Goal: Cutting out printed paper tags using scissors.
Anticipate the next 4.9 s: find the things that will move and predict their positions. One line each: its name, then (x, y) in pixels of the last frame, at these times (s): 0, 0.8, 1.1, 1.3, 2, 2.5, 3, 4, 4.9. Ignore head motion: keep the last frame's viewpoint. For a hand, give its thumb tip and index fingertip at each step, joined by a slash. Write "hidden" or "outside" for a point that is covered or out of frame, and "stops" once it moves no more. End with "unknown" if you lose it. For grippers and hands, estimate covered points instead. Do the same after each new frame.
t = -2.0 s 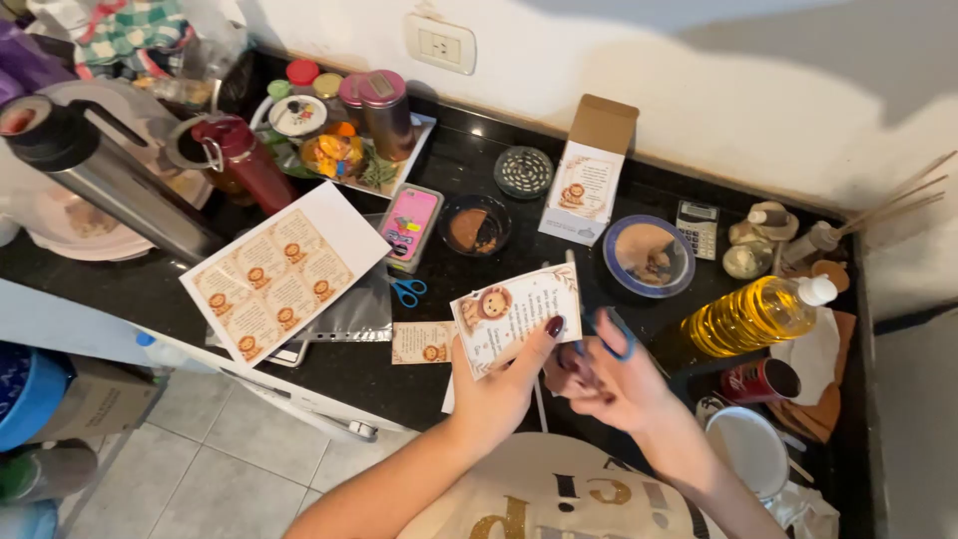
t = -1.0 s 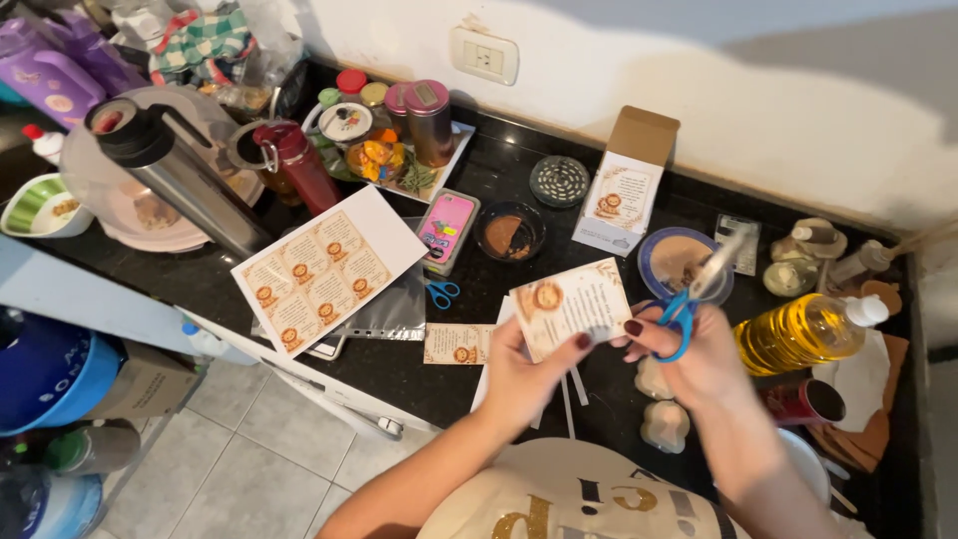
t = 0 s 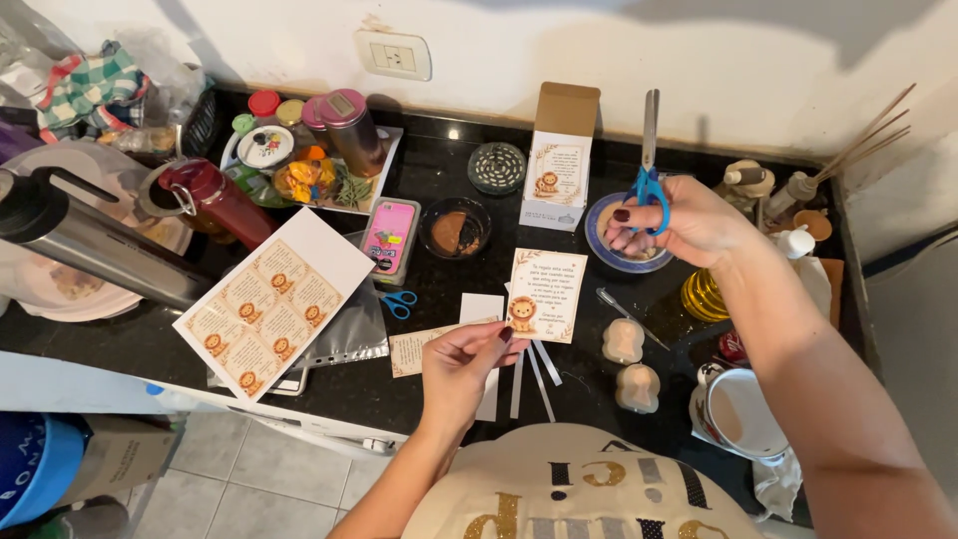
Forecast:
large blue-handled scissors: (648, 171) (576, 269) (624, 265) (632, 291) (570, 368) (569, 369) (569, 366) (569, 362) (571, 373)
single lion paper tag: (545, 295) (538, 351) (519, 272) (519, 279) (502, 287) (496, 288) stops
left hand: (501, 336)/(508, 325) (485, 326)/(497, 307) (508, 338)/(509, 272) (529, 317)/(529, 295) (522, 322)/(535, 320) (520, 319)/(532, 305) stops
right hand: (630, 215)/(620, 216) (582, 317)/(578, 313) (571, 298)/(565, 295) (572, 321)/(568, 317) (554, 409)/(551, 388) (550, 414)/(556, 398) stops

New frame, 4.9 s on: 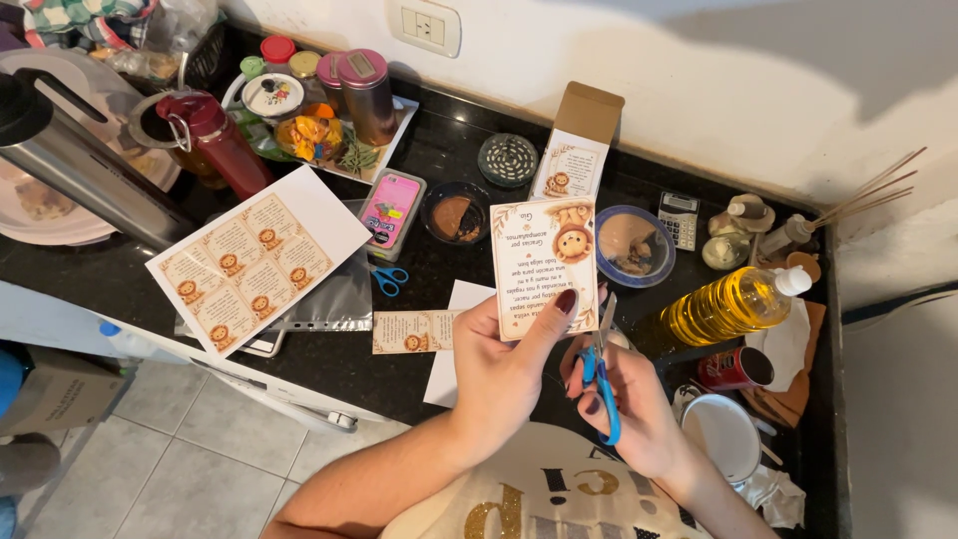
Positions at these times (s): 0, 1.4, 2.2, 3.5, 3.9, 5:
large blue-handled scissors: (599, 364) (596, 358) (594, 356) (601, 357) (601, 355) (615, 378)
single lion paper tag: (545, 268) (541, 268) (538, 268) (555, 283) (556, 283) (563, 312)
left hand: (565, 303)/(580, 287) (564, 303)/(579, 286) (561, 305)/(573, 289) (571, 321)/(580, 315) (573, 321)/(582, 315) (582, 312)/(591, 293)
right hand: (576, 399)/(581, 394) (574, 397)/(581, 395) (568, 394)/(582, 394) (575, 386)/(588, 397) (577, 388)/(587, 395) (583, 406)/(597, 405)

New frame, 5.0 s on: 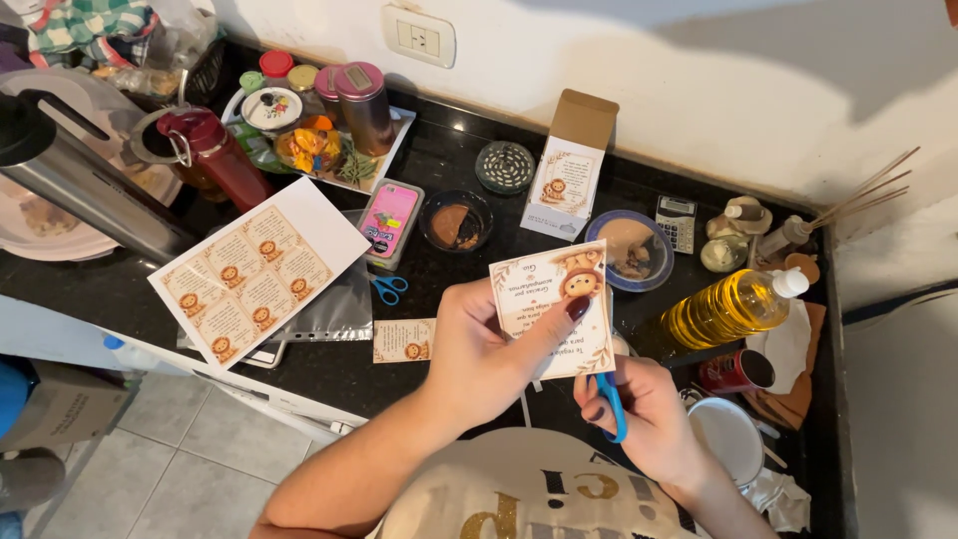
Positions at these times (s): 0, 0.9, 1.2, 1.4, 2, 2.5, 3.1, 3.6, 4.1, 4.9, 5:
large blue-handled scissors: (609, 377) (617, 376) (616, 376) (617, 379) (615, 374) (615, 372) (615, 353) (638, 299) (574, 361) (575, 350) (575, 349)
single lion paper tag: (554, 311) (560, 325) (559, 324) (559, 325) (560, 327) (561, 327) (557, 329) (544, 326) (512, 318) (524, 324) (525, 324)
left hand: (572, 311)/(582, 293) (579, 324)/(590, 308) (577, 321)/(587, 306) (577, 322)/(587, 307) (579, 324)/(589, 310) (578, 325)/(591, 312) (573, 328)/(583, 314) (564, 325)/(577, 302) (529, 317)/(536, 300) (539, 323)/(545, 309) (539, 323)/(547, 309)
right hand: (579, 405)/(593, 405) (586, 398)/(584, 390) (585, 397)/(580, 387) (590, 401)/(585, 379) (586, 399)/(577, 386) (585, 399)/(581, 392) (585, 383)/(581, 372) (621, 356)/(620, 349) (539, 381)/(532, 349) (542, 379)/(537, 372) (542, 379)/(540, 374)

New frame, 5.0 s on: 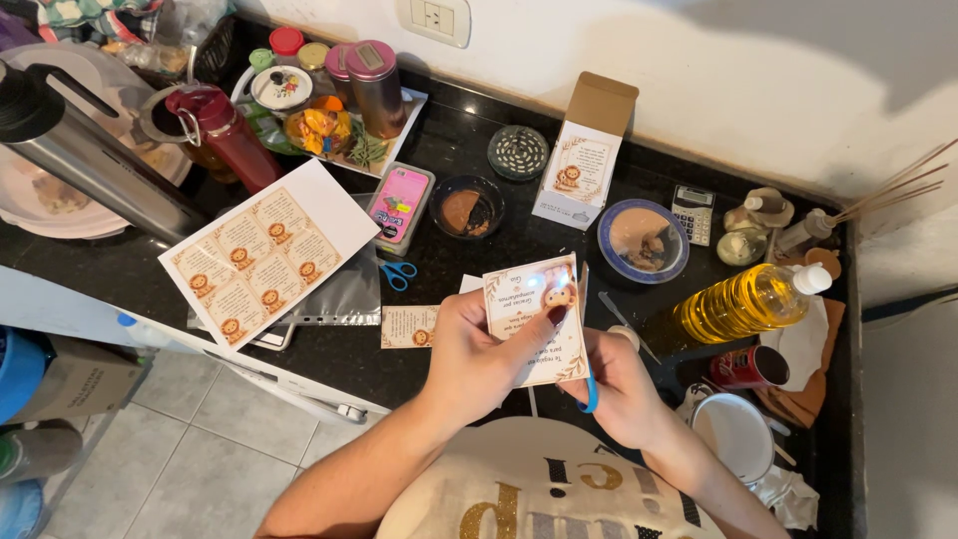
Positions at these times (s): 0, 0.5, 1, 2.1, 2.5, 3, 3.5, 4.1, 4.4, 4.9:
large blue-handled scissors: (587, 346) (588, 350) (586, 345) (583, 343) (608, 313) (636, 336) (591, 377) (585, 371) (584, 369) (586, 378)
single lion paper tag: (536, 320) (536, 320) (537, 320) (533, 318) (515, 309) (531, 315) (525, 292) stops
left hand: (551, 320)/(560, 305) (550, 319)/(560, 302) (550, 318)/(557, 306) (550, 317)/(557, 304) (536, 308)/(541, 291) (551, 320)/(558, 303) (547, 325)/(557, 304) (549, 326)/(556, 305) (549, 326)/(556, 310) (545, 321)/(559, 300)
right hand: (552, 376)/(549, 370) (555, 375)/(544, 358) (552, 374)/(543, 361) (552, 370)/(547, 366) (598, 347)/(583, 360) (589, 369)/(589, 369) (577, 414)/(574, 399) (568, 406)/(574, 408) (564, 405)/(576, 411) (569, 419)/(574, 406)

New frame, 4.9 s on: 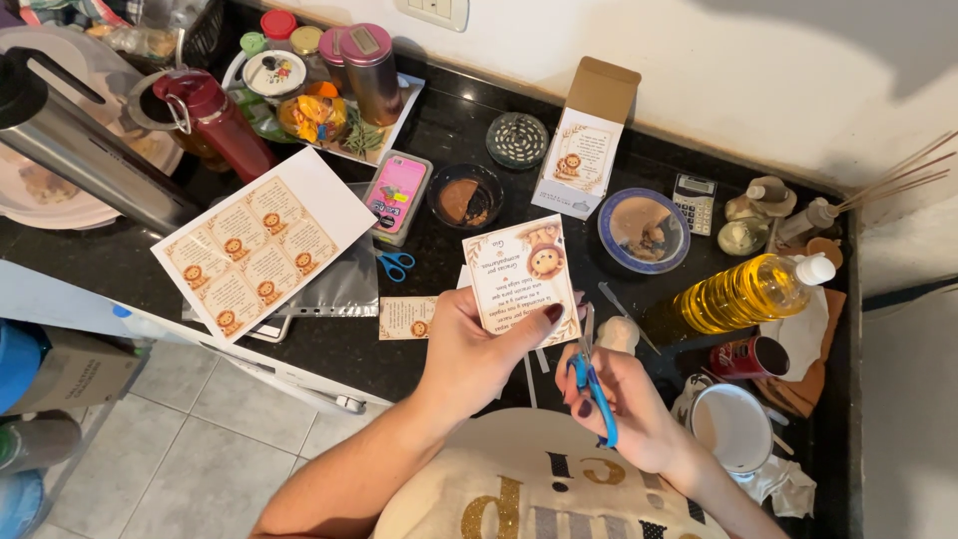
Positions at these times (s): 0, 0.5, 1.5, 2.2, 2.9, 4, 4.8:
right hand: (572, 412)/(576, 398) (571, 411)/(577, 399) (571, 403)/(581, 403) (570, 410)/(585, 408) (568, 401)/(577, 399) (563, 398)/(577, 400) (565, 394)/(572, 390)

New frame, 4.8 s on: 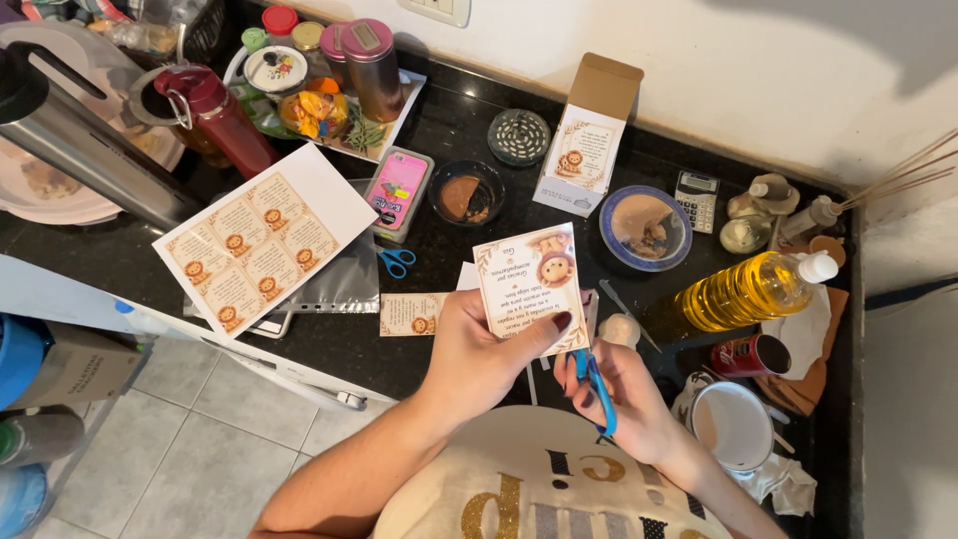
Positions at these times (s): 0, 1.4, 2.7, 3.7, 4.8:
large blue-handled scissors: (588, 364) (587, 359) (610, 295) (647, 260) (615, 153)
single lion paper tag: (531, 293) (529, 294) (532, 309) (533, 301) (586, 148)
strip of two lion tags: (412, 314) (412, 314) (412, 314) (412, 314) (478, 276)
left hand: (555, 325)/(571, 301) (553, 323)/(570, 297) (549, 342)/(557, 324) (531, 341)/(535, 325) (465, 269)/(464, 262)
right hand: (566, 392)/(572, 388) (571, 393)/(572, 389) (601, 323)/(587, 328) (606, 301)/(611, 283) (611, 165)/(624, 169)

